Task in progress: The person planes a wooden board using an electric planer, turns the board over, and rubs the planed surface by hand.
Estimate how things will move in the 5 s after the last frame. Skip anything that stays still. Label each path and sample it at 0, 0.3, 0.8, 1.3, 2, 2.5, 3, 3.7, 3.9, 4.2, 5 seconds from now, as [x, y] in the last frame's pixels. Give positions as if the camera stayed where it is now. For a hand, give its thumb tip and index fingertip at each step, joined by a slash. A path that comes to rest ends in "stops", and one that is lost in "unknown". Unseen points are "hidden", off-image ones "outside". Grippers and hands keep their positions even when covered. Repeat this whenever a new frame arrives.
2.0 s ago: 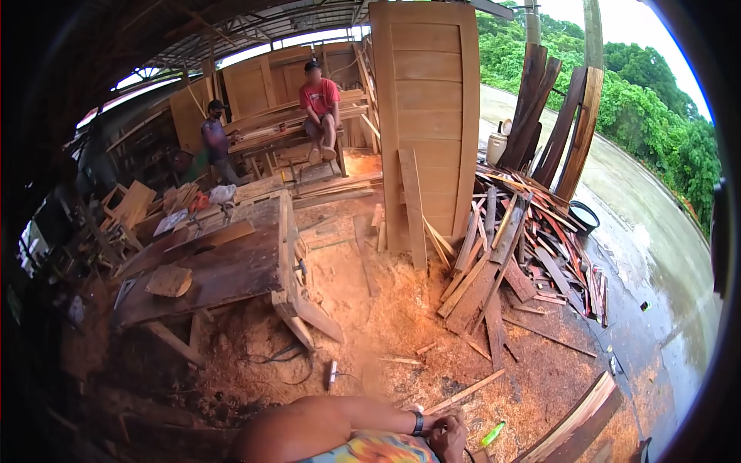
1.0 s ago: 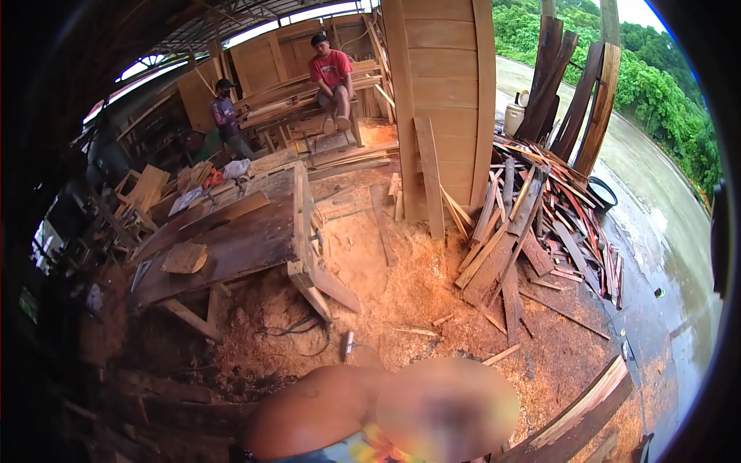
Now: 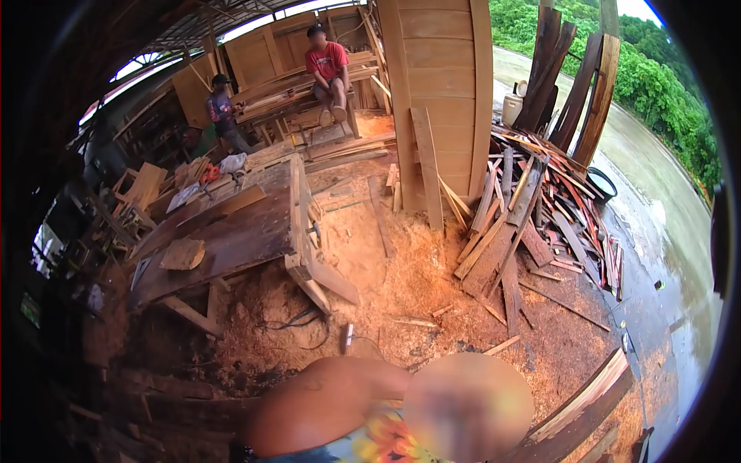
black power cord: hidden hidden hidden hidden [488, 416] [470, 456] outside outside outside outside outside
left hand: [479, 400]/[477, 405] [482, 396]/[483, 403] [475, 400]/[472, 407] [485, 404]/[490, 406] [501, 401]/[490, 406] [457, 408]/[458, 407] [437, 409]/[437, 399] [473, 405]/[459, 396] [510, 409]/[512, 407] [529, 433]/[546, 428] [518, 438]/[529, 432]
right hand: [470, 400]/[470, 399] [471, 399]/[471, 399] [472, 403]/[472, 403] [493, 389]/[494, 387] [503, 422]/[497, 420] outside unknown

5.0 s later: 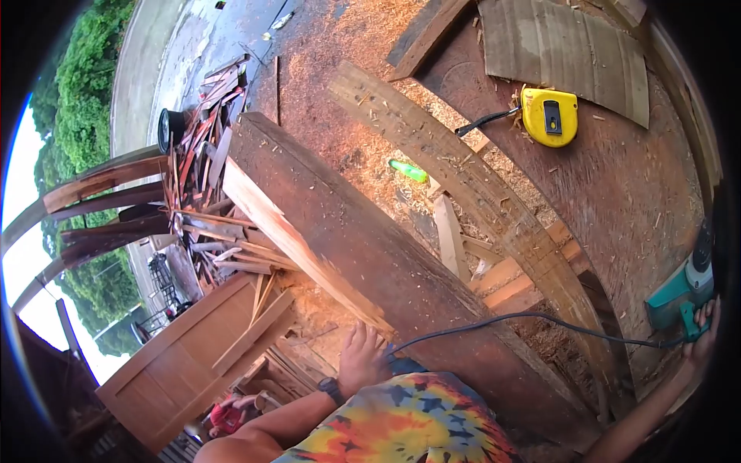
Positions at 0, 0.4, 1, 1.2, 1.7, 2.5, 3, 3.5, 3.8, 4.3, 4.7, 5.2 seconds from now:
green electric planer: [688, 289] [701, 280] [483, 457] [390, 408] [225, 247] [270, 279] [210, 177] [272, 298] [254, 283] [212, 169] [304, 331] [212, 186]
black power cord: [527, 315] [507, 317] [432, 374] [424, 365] [398, 333] [379, 279] [390, 276] [371, 275] [386, 286] [341, 246] [404, 307] [404, 282]
left hand: [391, 363]/[384, 340] [378, 349]/[375, 331] [316, 366]/[315, 358] [321, 357]/[323, 350] [298, 330]/[310, 329] [321, 356]/[324, 349] [299, 344]/[307, 338] [313, 353]/[324, 351] [318, 343]/[329, 341] [310, 350]/[318, 344] [324, 345]/[335, 344] [311, 336]/[322, 330]

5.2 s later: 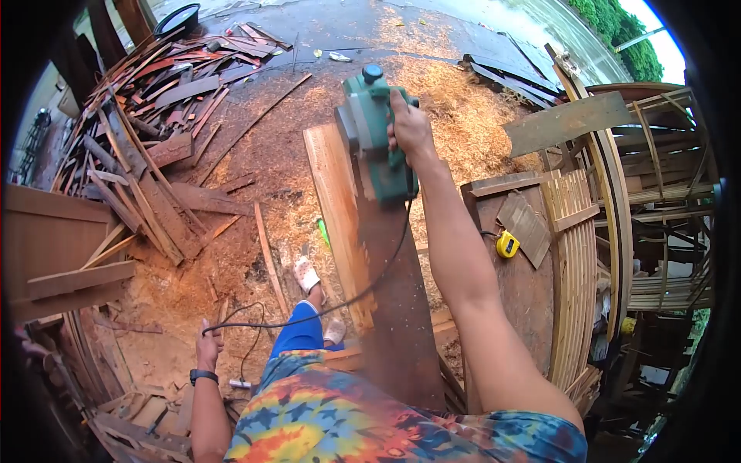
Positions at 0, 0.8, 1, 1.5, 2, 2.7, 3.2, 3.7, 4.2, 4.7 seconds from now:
green electric planer: [376, 135] [383, 258] [367, 205] [357, 156] [369, 229] [370, 219] [360, 187] [358, 179] [364, 218] [350, 145]
black power cord: [330, 309] [283, 316] [298, 309] [248, 242] [296, 300] [270, 269] [287, 278] [249, 242] [295, 286] [245, 231]
left hand: [204, 320]/[212, 322] [213, 318]/[221, 324] [209, 314]/[216, 321] [193, 331]/[201, 337] [212, 314]/[217, 320] [204, 330]/[212, 336] [211, 304]/[220, 311] [202, 325]/[212, 332] [215, 309]/[222, 317] [199, 324]/[208, 329]
right hand: [394, 90]/[388, 118] [406, 264]/[394, 273] [387, 187]/[380, 208] [371, 114]/[363, 143] [392, 217]/[382, 233] [390, 205]/[380, 225] [379, 159]/[371, 185] [374, 143]/[368, 172] [381, 207]/[375, 224] [361, 100]/[355, 131]

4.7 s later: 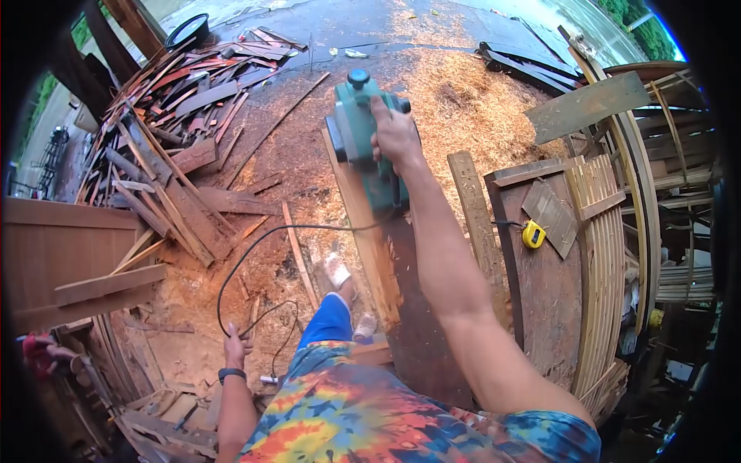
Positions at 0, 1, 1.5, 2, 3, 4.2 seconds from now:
green electric planer: [367, 141] [365, 135] [407, 275] [359, 121] [371, 200] [420, 214]
black power cord: [272, 230] [275, 225] [313, 301] [306, 238] [329, 303] [345, 326]
left hand: [229, 322]/[238, 326] [233, 313]/[242, 317] [239, 313]/[241, 314] [232, 304]/[234, 305] [235, 309]/[240, 309] [253, 305]/[258, 310]
right hand: [374, 97]/[372, 127] [372, 87]/[369, 117] [425, 298]/[419, 306] [356, 68]/[358, 94] [385, 180]/[383, 199] [450, 210]/[439, 227]

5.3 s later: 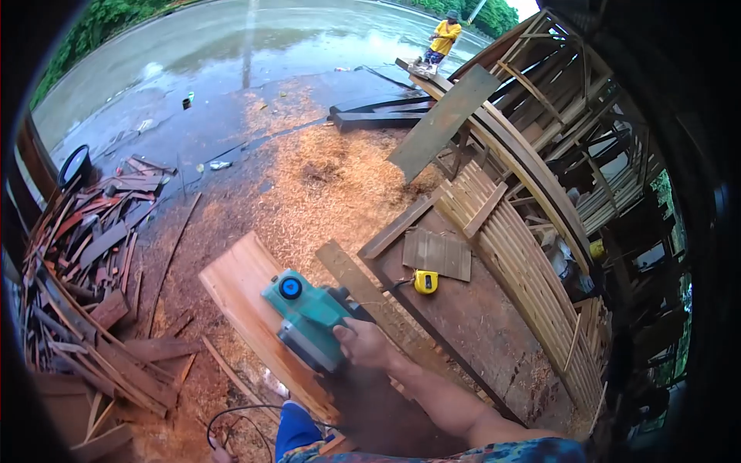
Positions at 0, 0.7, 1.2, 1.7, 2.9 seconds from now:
green electric planer: [315, 322] [280, 315] [283, 357] [224, 282] [284, 332]
black power cord: [261, 406] [258, 390] [263, 422] [210, 393] outside
left hand: [207, 435]/[216, 444] [201, 456]/[211, 460] [212, 450]/[219, 453] outside outside
right hand: [337, 327]/[340, 341] [287, 291]/[291, 310] [301, 361]/[306, 366] [207, 246]/[210, 251] [300, 347]/[297, 328]

